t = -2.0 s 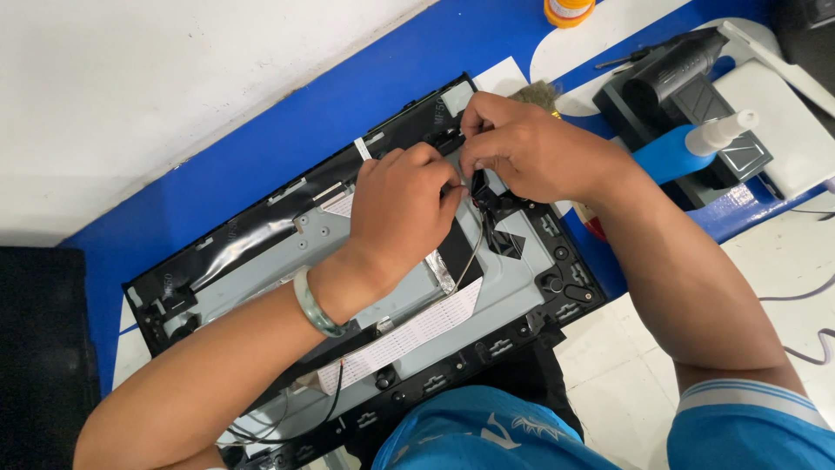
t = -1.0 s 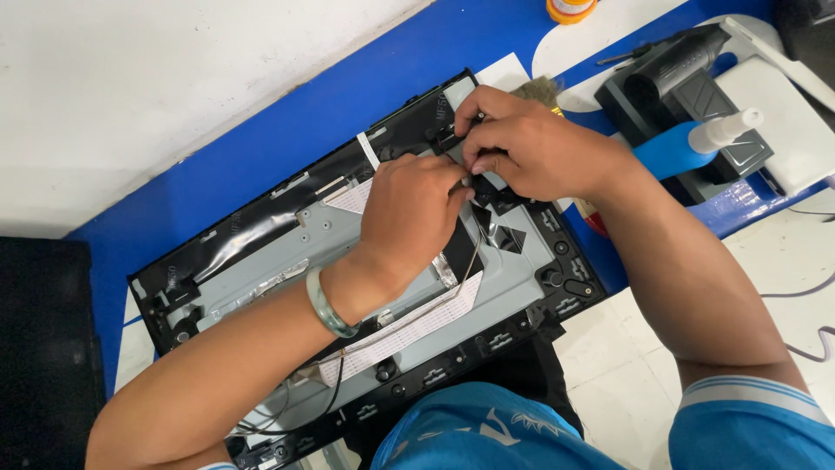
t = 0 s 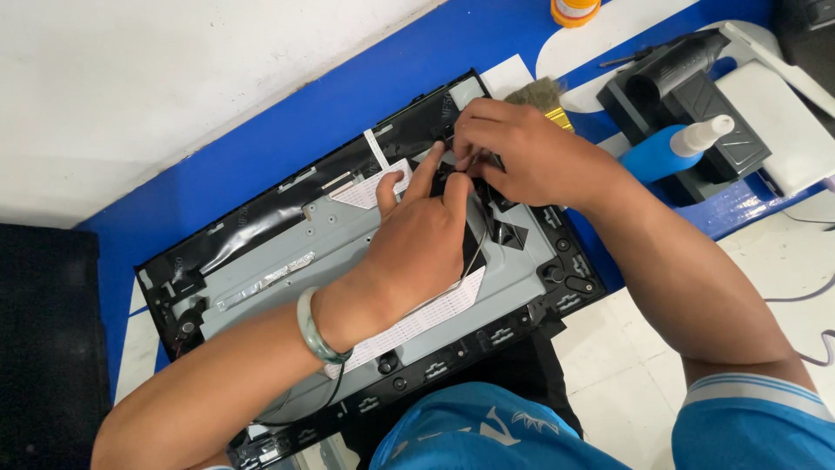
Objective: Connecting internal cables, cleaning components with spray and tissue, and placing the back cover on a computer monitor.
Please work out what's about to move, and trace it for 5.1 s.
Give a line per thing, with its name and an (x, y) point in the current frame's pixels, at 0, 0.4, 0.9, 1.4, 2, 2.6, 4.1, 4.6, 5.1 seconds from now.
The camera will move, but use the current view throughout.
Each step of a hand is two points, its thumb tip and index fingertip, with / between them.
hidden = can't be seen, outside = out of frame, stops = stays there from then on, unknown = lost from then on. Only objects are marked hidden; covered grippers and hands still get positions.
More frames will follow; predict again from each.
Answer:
long crinkled black tape strip: (483, 187) (483, 177) (459, 174) (461, 169) (459, 168) (465, 161) (462, 174) stops
left hand: (444, 227)/(465, 197) (456, 200)/(461, 192) (450, 184)/(445, 158) (445, 180)/(447, 155) (450, 191)/(447, 195) (449, 189)/(449, 194) (478, 265)/(462, 268) (508, 296)/(475, 246) (511, 309)/(479, 260)
right hand: (474, 170)/(460, 154) (477, 166)/(467, 159) (466, 170)/(465, 165) (479, 171)/(477, 162) (475, 172)/(477, 165) (478, 168)/(474, 166) (491, 216)/(487, 216) (476, 207)/(466, 207) (516, 254)/(497, 260)

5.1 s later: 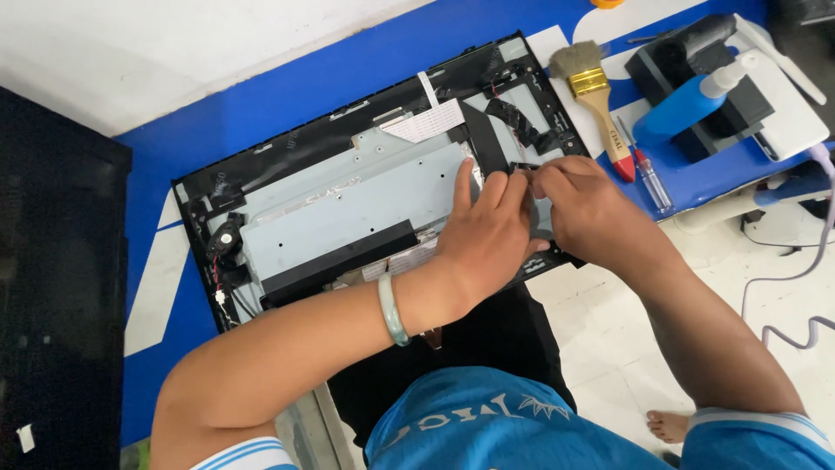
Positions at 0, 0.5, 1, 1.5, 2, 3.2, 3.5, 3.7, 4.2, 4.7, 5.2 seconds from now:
small black speaker with red wire: (226, 238) (226, 238) (226, 238) (226, 238) (226, 238) (217, 269) (189, 230) (188, 219) (185, 192) (200, 196) (210, 192)
left hand: (544, 246)/(515, 203) (467, 391)/(472, 308) (185, 314)/(190, 286) (223, 302)/(213, 271) (214, 289)/(195, 257) (192, 340)/(181, 304) (182, 322)/(172, 285) (175, 312)/(178, 279) (172, 222)/(161, 194) (181, 200)/(184, 192) (189, 203)/(192, 187)
right hand: (556, 191)/(537, 197) (561, 190)/(516, 166) (548, 197)/(517, 168) (529, 207)/(509, 146) (543, 210)/(508, 136) (213, 268)/(208, 264) (195, 242)/(194, 241) (178, 194)/(143, 195) (212, 191)/(187, 176) (215, 196)/(168, 175) (230, 184)/(215, 182)

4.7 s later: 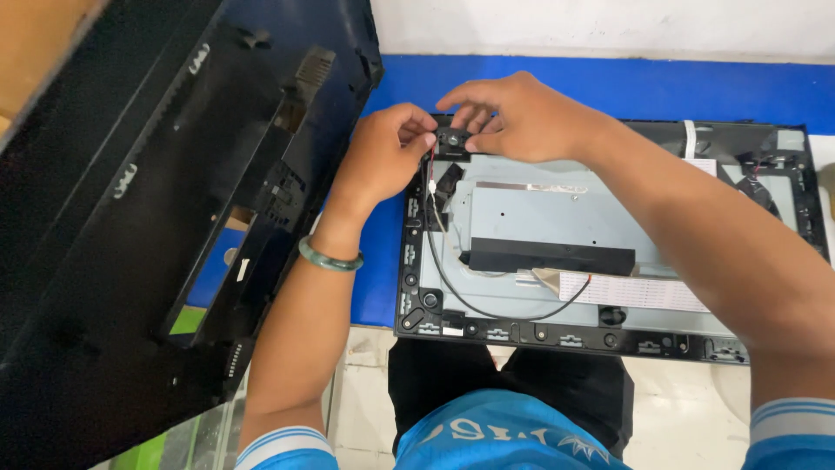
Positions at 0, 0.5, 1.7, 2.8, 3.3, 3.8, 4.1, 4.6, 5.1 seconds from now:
left hand: (432, 135)/(435, 130) (428, 140)/(435, 128) (418, 141)/(427, 127) (425, 143)/(429, 135) (415, 143)/(419, 131) (443, 199)/(432, 184) (464, 191)/(445, 181) (459, 200)/(434, 180) (452, 182)/(436, 123)
right hand: (471, 146)/(441, 110) (474, 141)/(461, 133) (469, 141)/(457, 134) (474, 147)/(472, 147) (478, 146)/(473, 137) (461, 256)/(469, 248) (532, 255)/(470, 232) (499, 274)/(491, 254) (456, 270)/(475, 236)

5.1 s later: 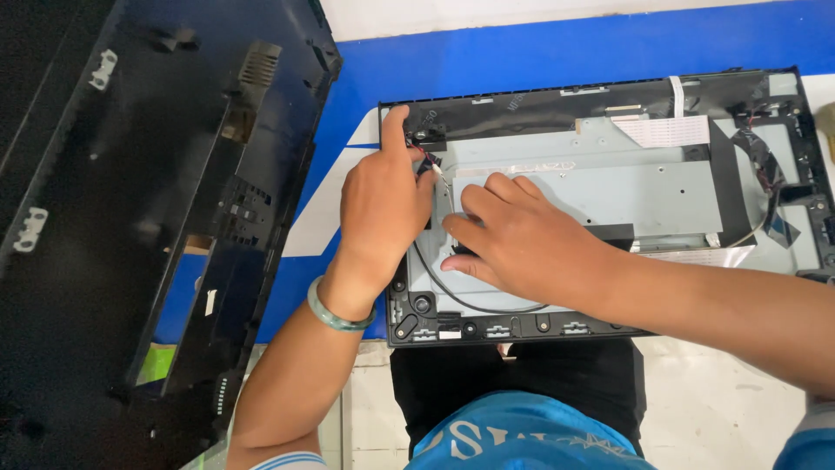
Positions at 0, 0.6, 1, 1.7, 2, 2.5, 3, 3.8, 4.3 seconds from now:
short black tape strip: (428, 163) hidden hidden (409, 195) (411, 192) (416, 181) (427, 172) (425, 173) (425, 180)
left hand: (430, 173)/(404, 111) (422, 154)/(393, 104) (394, 166)/(403, 132) (380, 163)/(401, 184) (385, 161)/(408, 179) (415, 167)/(414, 134) (419, 164)/(429, 136) (420, 167)/(418, 143) (425, 165)/(418, 139)
right hand: (446, 268)/(461, 229) (442, 256)/(463, 224) (443, 259)/(458, 224) (431, 287)/(449, 239) (431, 293)/(444, 232) (432, 299)/(459, 243) (438, 285)/(453, 234) (458, 191)/(427, 187) (452, 187)/(442, 180)

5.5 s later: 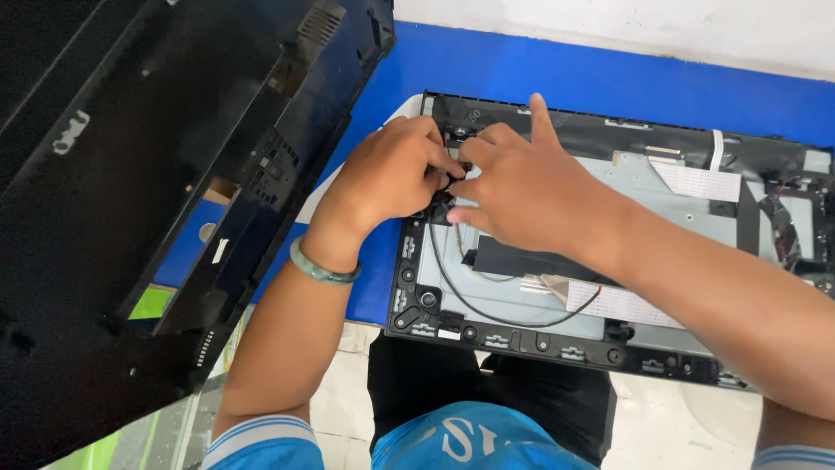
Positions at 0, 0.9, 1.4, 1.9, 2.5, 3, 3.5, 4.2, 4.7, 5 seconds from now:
short black tape strip: (451, 183) (455, 173) (452, 168) (453, 170) (458, 172) (454, 172) (453, 172) (458, 171) (457, 171) (453, 166)
thin gray speaker cable: hidden hidden hidden (692, 298) (676, 287) (699, 300) (679, 289) (686, 296) stops
left hand: (442, 171)/(459, 175) (448, 174)/(455, 181) (452, 176)/(460, 176) (451, 175)/(454, 175) (456, 176)/(469, 171) (452, 174)/(461, 176) (444, 169)/(462, 174) (450, 169)/(454, 175) (450, 174)/(456, 185) (446, 172)/(474, 152)
right hand: (458, 218)/(461, 194) (450, 243)/(451, 199) (518, 237)/(495, 180) (743, 303)/(751, 285) (639, 271)/(638, 270) (720, 335)/(702, 309) (601, 332)/(619, 292) (579, 352)/(594, 307) (710, 367)/(697, 347) (827, 399)/(803, 378)

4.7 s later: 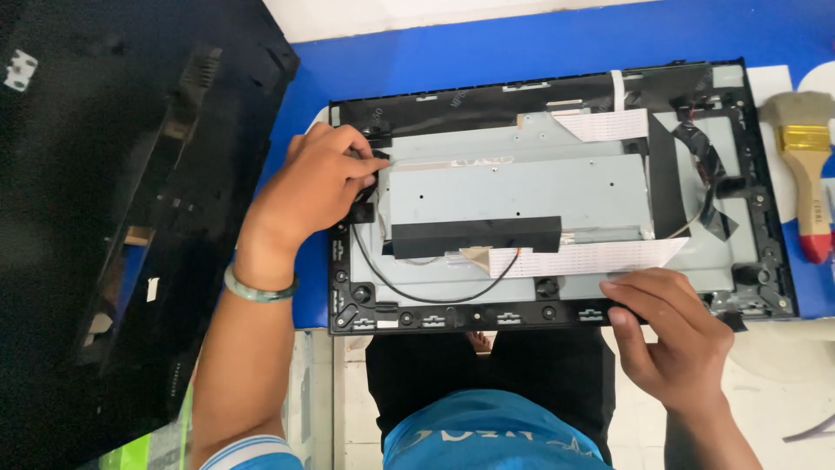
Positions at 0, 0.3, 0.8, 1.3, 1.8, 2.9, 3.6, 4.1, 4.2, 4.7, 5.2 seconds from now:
open computer monitor: (548, 196) (548, 196) (548, 196) (548, 196) (548, 196) (548, 196) (548, 196) (548, 196) (526, 206) (535, 202) (536, 204)
left hand: (363, 176)/(374, 185) (359, 175)/(382, 150) (407, 248)/(415, 222) (410, 248)/(411, 233) (413, 243)/(412, 236) (466, 237)/(480, 235) (464, 249)/(483, 237) (369, 351)/(320, 279) (359, 351)/(301, 274) (370, 335)/(303, 261) (376, 341)/(325, 277)
right hand: (616, 308)/(607, 292) (727, 318)/(711, 301) (707, 326)/(706, 320) (551, 238)/(550, 228) (551, 224)/(550, 235) (561, 225)/(550, 263) (538, 239)/(540, 238) (713, 341)/(784, 293) (719, 332)/(789, 294) (740, 323)/(791, 286) (738, 334)/(723, 321)

